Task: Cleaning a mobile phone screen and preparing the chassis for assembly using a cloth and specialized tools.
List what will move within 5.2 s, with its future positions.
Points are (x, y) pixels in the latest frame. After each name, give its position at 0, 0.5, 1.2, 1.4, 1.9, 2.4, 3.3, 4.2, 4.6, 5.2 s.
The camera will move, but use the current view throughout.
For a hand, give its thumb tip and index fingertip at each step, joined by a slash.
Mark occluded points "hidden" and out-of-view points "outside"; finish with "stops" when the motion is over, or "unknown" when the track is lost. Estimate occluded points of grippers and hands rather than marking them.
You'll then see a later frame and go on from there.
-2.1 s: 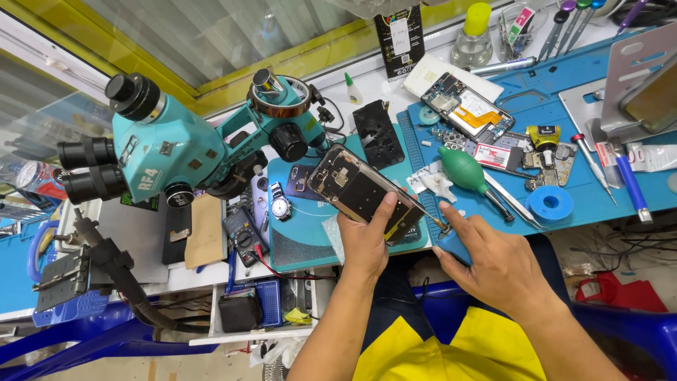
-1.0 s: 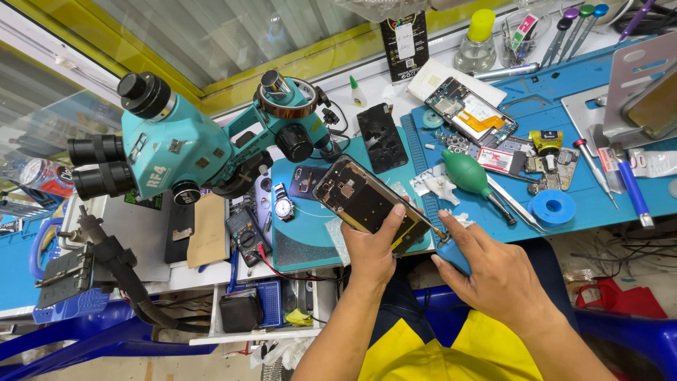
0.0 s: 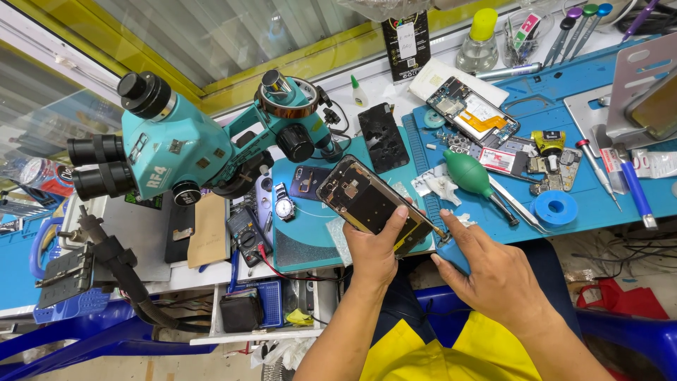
black phone chassis: (374, 204) (377, 206) (387, 213) (384, 214) (391, 225) (396, 229) (377, 220) (379, 223) (382, 223) (392, 227)
blue rotary glue-removal tool: (453, 253) (453, 253) (468, 250) (473, 256) (468, 255) (470, 250) (463, 288) (463, 287) (465, 286) (467, 278)
left hand: (403, 210)/(386, 195) (398, 208)/(390, 195) (408, 213)/(397, 187) (401, 212)/(393, 199) (408, 224)/(398, 210) (417, 231)/(403, 213) (398, 219)/(387, 201) (400, 224)/(381, 207) (404, 226)/(385, 207) (415, 230)/(400, 213)
right hand: (437, 262)/(444, 210) (438, 260)/(445, 210) (451, 257)/(462, 206) (456, 264)/(463, 213) (452, 263)/(453, 214) (454, 256)/(457, 206) (453, 277)/(430, 238) (453, 278)/(430, 242) (455, 277)/(433, 245) (458, 267)/(436, 244)

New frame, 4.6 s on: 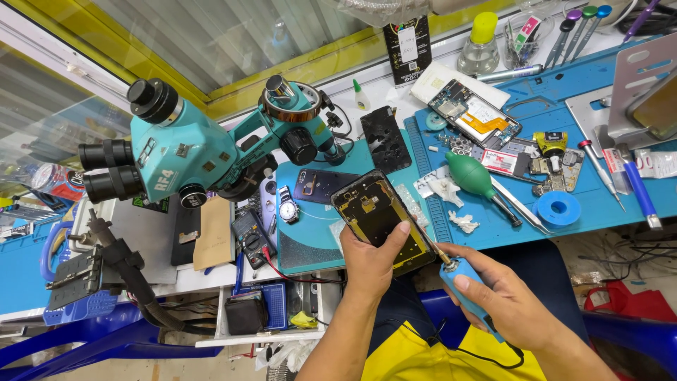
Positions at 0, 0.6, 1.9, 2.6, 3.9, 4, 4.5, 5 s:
black phone chassis: (383, 223) (393, 227) (402, 236) (409, 240) (410, 241) (411, 241) (414, 242) (417, 244)
blue rotary glue-removal tool: (465, 285) (467, 277) (478, 256) (481, 248) (486, 250) (487, 248) (490, 245) (493, 243)
left hand: (404, 225)/(385, 208) (415, 229)/(401, 213) (422, 234)/(412, 217) (430, 239)/(418, 217) (432, 240)/(417, 219) (433, 241)/(418, 220) (435, 241)/(421, 220) (438, 244)/(424, 225)
right hand: (455, 276)/(434, 244) (457, 266)/(436, 243) (460, 268)/(470, 213) (462, 257)/(474, 205) (468, 258)/(479, 204) (468, 256)/(481, 203) (470, 253)/(484, 201) (475, 248)/(491, 196)

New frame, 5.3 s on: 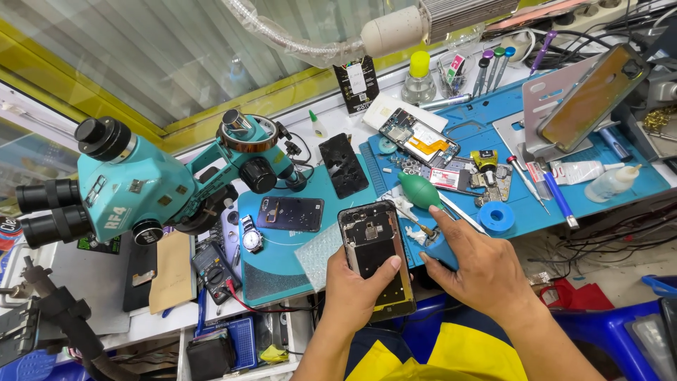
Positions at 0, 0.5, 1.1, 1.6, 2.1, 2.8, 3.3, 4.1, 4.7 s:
black phone chassis: (377, 260) (379, 256) (382, 259) (381, 260) (373, 260) (367, 249) (362, 249) (369, 252) (371, 254)
blue rotary glue-removal tool: (442, 249) (448, 253) (444, 254) (445, 254) (454, 238) (444, 266) (434, 272) (436, 266) (436, 260)
left hand: (396, 259)/(384, 243) (399, 255)/(387, 241) (402, 258)/(390, 240) (401, 259)/(389, 239) (394, 260)/(382, 243) (384, 245)/(367, 225) (381, 245)/(365, 228) (388, 250)/(373, 231) (391, 252)/(376, 231)
right hand: (426, 257)/(434, 208) (432, 260)/(442, 210) (427, 260)/(439, 211) (428, 261)/(441, 210) (436, 247)/(452, 199) (428, 274)/(436, 223) (419, 279)/(426, 229) (421, 274)/(431, 224) (421, 269)/(432, 218)

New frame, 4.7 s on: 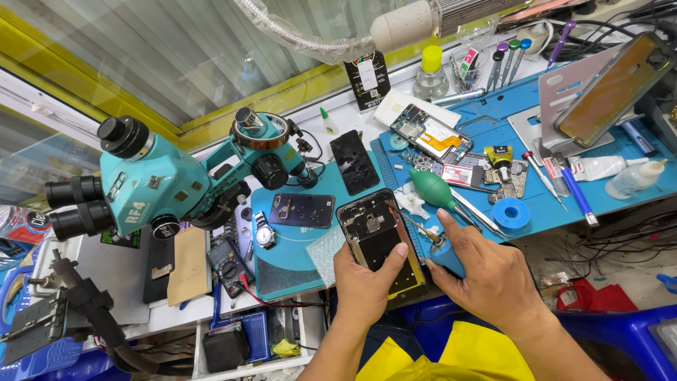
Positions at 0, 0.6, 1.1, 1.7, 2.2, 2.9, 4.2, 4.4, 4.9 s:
black phone chassis: (381, 249) (383, 250) (376, 246) (373, 246) (375, 249) (377, 249) (381, 252) (371, 245) (359, 242)
blue rotary glue-removal tool: (446, 256) (444, 253) (442, 265) (437, 266) (434, 267) (435, 267) (440, 260) (449, 265) (435, 295)
left hand: (401, 247)/(386, 226) (404, 248)/(389, 227) (396, 244)/(381, 228) (394, 245)/(378, 230) (397, 245)/(380, 230) (398, 248)/(381, 231) (404, 252)/(388, 237) (388, 243)/(372, 231) (374, 238)/(359, 225)
right hand: (432, 264)/(443, 213) (430, 263)/(443, 210) (425, 275)/(436, 220) (419, 274)/(435, 221) (416, 276)/(433, 222) (417, 275)/(436, 221) (420, 270)/(440, 216) (436, 268)/(431, 220) (427, 290)/(407, 257)

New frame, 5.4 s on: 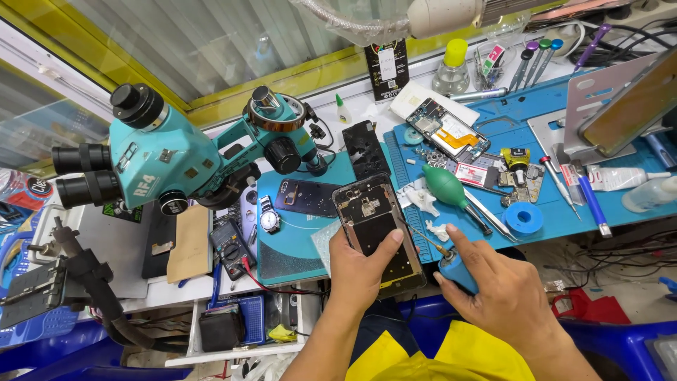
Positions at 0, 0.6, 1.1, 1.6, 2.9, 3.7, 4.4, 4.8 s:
black phone chassis: (379, 236) (383, 237) (383, 238) (388, 242) (403, 250) (390, 246) (394, 245) (420, 266)
blue rotary glue-removal tool: (457, 270) (453, 266) (453, 266) (468, 256) (458, 259) (454, 268) (462, 264) (504, 228)
left hand: (398, 232)/(384, 214) (403, 236)/(389, 219) (403, 237)/(389, 219) (411, 243)/(394, 224) (426, 250)/(411, 236) (413, 245)/(398, 230) (414, 246)/(400, 229) (439, 272)/(426, 244)
right hand: (440, 279)/(451, 227) (435, 272)/(448, 222) (435, 272)/(450, 221) (448, 264)/(471, 210) (434, 266)/(466, 213) (433, 276)/(458, 221) (441, 272)/(459, 217) (478, 231)/(482, 197)

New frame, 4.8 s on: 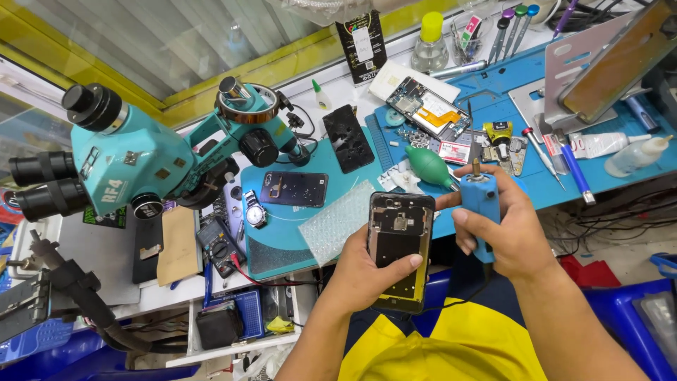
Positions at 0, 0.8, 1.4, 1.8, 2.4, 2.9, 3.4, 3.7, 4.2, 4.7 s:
black phone chassis: (400, 252) (385, 223) (314, 213) (319, 211) (325, 212) (327, 213) (329, 216) stops
blue rotary glue-removal tool: (480, 206) (475, 216) (411, 221) (402, 227) stops
left hand: (417, 257)/(406, 228) (437, 276)/(428, 216) (337, 203)/(310, 175) (342, 203)/(332, 186) (347, 204)/(338, 189) (350, 206)/(341, 192) (350, 209)/(342, 197) (348, 217)/(340, 206) (351, 213)/(349, 204) (353, 210)/(352, 202)
right hand: (455, 212)/(458, 177) (448, 207)/(473, 178) (400, 225)/(404, 199) (389, 233)/(393, 200) (384, 232)/(391, 200) (385, 230)/(392, 199) stops

